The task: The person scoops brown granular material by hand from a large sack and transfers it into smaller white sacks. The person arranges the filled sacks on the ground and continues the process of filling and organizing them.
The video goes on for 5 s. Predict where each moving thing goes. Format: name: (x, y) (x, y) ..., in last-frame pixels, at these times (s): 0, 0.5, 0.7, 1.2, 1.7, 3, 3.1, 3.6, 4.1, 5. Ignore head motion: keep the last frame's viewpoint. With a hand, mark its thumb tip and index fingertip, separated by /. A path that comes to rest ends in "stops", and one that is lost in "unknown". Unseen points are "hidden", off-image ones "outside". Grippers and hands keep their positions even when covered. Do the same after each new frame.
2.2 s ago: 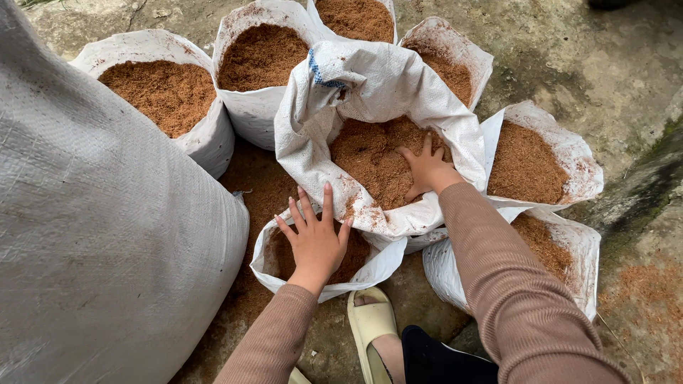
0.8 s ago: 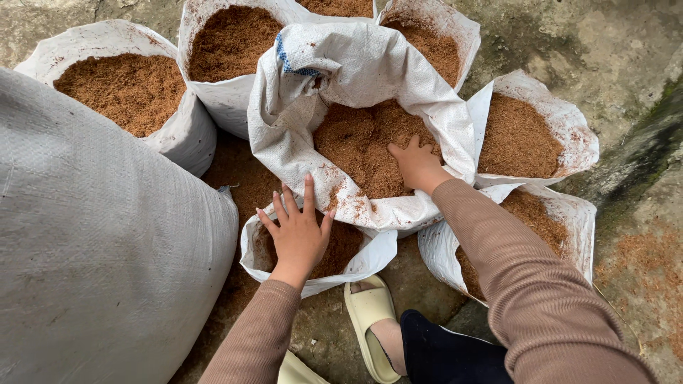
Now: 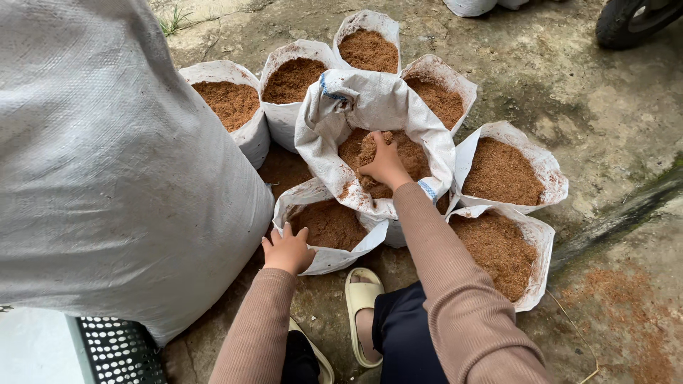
handful of brown granular material: (374, 149) (319, 197) (310, 211) hidden hidden hidden hidden hidden hidden hidden
handful of brown granular material: hidden hidden hidden hidden hidden hidden hidden (385, 170) (332, 183) hidden
left hand: (313, 249)/(305, 230) (293, 247)/(295, 249) (294, 248)/(294, 248) (313, 231)/(299, 226) (339, 222)/(322, 219) (334, 213)/(318, 210) (332, 213)/(316, 210) (329, 206)/(311, 201) stops
right hand: (360, 171)/(372, 138) (313, 220)/(315, 187) (307, 235)/(305, 198) (349, 170)/(349, 162) (342, 164)/(344, 141) (372, 199)/(378, 169) (376, 198)/(378, 172) (384, 185)/(384, 170) (332, 203)/(324, 180) (351, 154)/(353, 157)

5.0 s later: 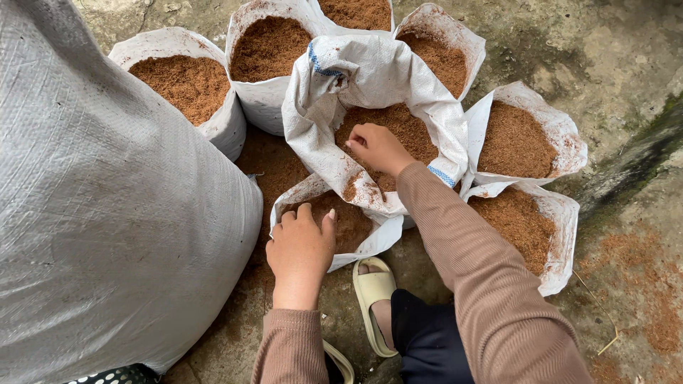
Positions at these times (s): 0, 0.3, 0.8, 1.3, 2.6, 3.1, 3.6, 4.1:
white woven sack with blue stripe: (375, 124) (375, 124) (375, 124) (375, 124) (382, 146) (368, 120) (366, 135) (365, 146)
left hand: (331, 214)/(307, 210) (338, 214)/(315, 209) (346, 217)/(320, 209) (343, 217)/(320, 212) (315, 187)/(297, 191) (324, 160)/(326, 161) (309, 165)/(320, 158) (307, 160)/(324, 159)
right hand: (350, 142)/(352, 144) (334, 136)/(339, 118) (382, 143)/(387, 137) (406, 128)/(410, 108) (484, 129)/(492, 122) (452, 154)/(455, 157) (463, 154)/(452, 151) (457, 165)/(448, 157)

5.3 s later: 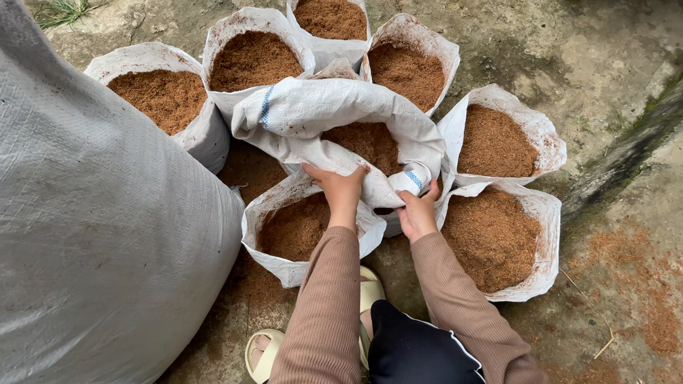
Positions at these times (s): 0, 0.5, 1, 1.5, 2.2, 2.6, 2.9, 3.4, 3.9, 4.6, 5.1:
white woven sack with blue stripe: (341, 137) (345, 140) (333, 141) (341, 140) (360, 153) (355, 156) (352, 162) (354, 158) (354, 162) (352, 173) (352, 177)
left hand: (360, 165)/(302, 163) (325, 165)/(327, 167) (305, 150)/(314, 156) (307, 170)/(322, 177) (302, 168)/(301, 145) (277, 176)/(289, 163) (276, 177)/(289, 167) (331, 158)/(285, 119) (298, 139)/(301, 135) (360, 151)/(316, 91) (318, 132)/(298, 103)
right hand: (396, 188)/(436, 180) (403, 191)/(403, 189) (418, 166)/(450, 144) (338, 73)/(330, 70) (397, 59)/(393, 73) (399, 72)/(401, 44) (370, 128)/(352, 87) (368, 93)/(371, 80) (373, 149)/(381, 83) (376, 112)/(374, 114) (389, 167)/(405, 122)

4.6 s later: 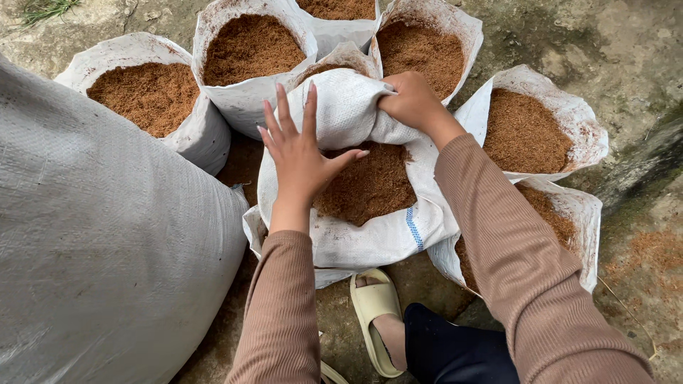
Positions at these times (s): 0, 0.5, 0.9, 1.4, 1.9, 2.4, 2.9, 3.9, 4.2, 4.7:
white woven sack with blue stripe: (357, 171) (356, 178) (366, 157) (350, 154) (334, 184) (317, 175) (283, 210) (290, 182) (289, 175) (284, 186)
small white planting bag: (324, 274) (324, 274) (324, 274) (324, 274) (311, 268) (304, 253) (313, 338) (314, 259) (313, 250) (310, 264)
left hand: (363, 152)/(309, 83) (316, 130)/(292, 97) (318, 107)/(284, 76) (287, 148)/(243, 112) (270, 238)/(232, 219) (231, 204)/(224, 209) (201, 257)/(233, 244) (304, 263)/(303, 233) (288, 265)/(295, 270) (286, 292)/(285, 278)
right hand: (382, 103)/(380, 104) (397, 167)/(416, 113) (422, 105)/(420, 102) (417, 115)/(420, 119) (415, 148)/(416, 147) (402, 134)/(407, 143) (337, 208)/(343, 185) (374, 193)/(377, 177) (377, 189)/(379, 180) (378, 179)/(373, 170)

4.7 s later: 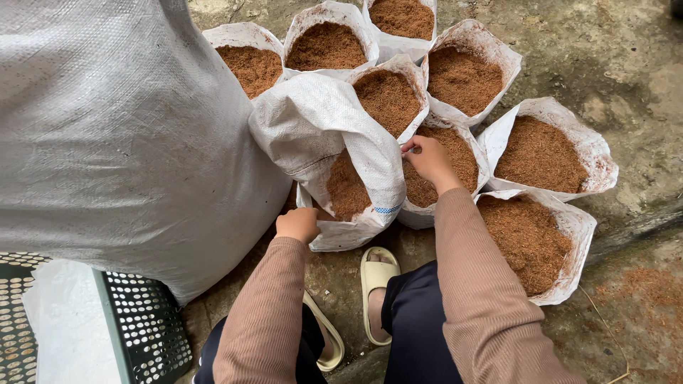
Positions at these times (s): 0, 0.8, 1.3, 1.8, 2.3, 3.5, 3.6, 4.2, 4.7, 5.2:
white woven sack with blue stripe: (333, 147) (318, 149) (314, 148) (304, 158) (306, 164) (308, 146) (316, 143) (324, 120) (317, 107) (356, 103)
left hand: (315, 228)/(316, 220) (306, 217)/(308, 223) (312, 208)/(307, 214) (318, 174)/(275, 162) (290, 178)/(250, 159) (292, 153)/(257, 140) (301, 146)/(268, 138) (314, 120)/(286, 102) (333, 106)/(298, 83) (309, 135)/(309, 132)
right hand: (405, 156)/(402, 149) (385, 157)/(382, 155) (379, 145)/(377, 142) (357, 153)/(365, 121) (378, 179)/(363, 147) (383, 152)/(378, 151) (389, 149)/(384, 148) (406, 139)/(401, 130) (377, 183)/(435, 100) (429, 118)/(440, 88)

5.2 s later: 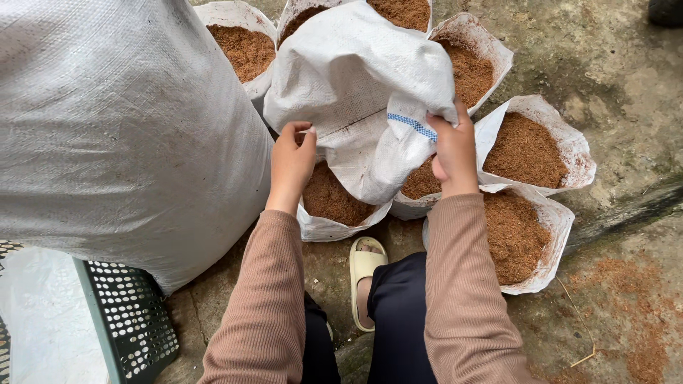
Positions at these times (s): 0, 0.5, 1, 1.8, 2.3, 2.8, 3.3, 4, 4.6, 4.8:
white woven sack with blue stripe: (361, 96) (517, 102) outside (638, 349) (638, 349) hidden hidden hidden hidden hidden
small white planting bag: (338, 196) (351, 193) (381, 201) (342, 189) (331, 191) (328, 197) stops
large full white woven sack: (126, 139) (126, 139) (126, 139) (126, 139) (126, 139) (126, 139) outside outside (34, 150) (57, 152)
left hand: (311, 127)/(309, 124) (314, 164)/(295, 160) (327, 173)/(312, 171) (303, 184)/(272, 186) (267, 203)/(264, 208) (259, 157)/(254, 162) outside (103, 217)/(105, 197) outside (12, 214)/(23, 194)
right hand: (432, 114)/(445, 84) (594, 157)/(582, 146) outside (393, 175)/(397, 165) (390, 151)/(390, 149) (370, 135)/(373, 136) (253, 151)/(260, 154) (73, 138)/(127, 114) (208, 138)/(198, 126) (208, 142)/(195, 129)

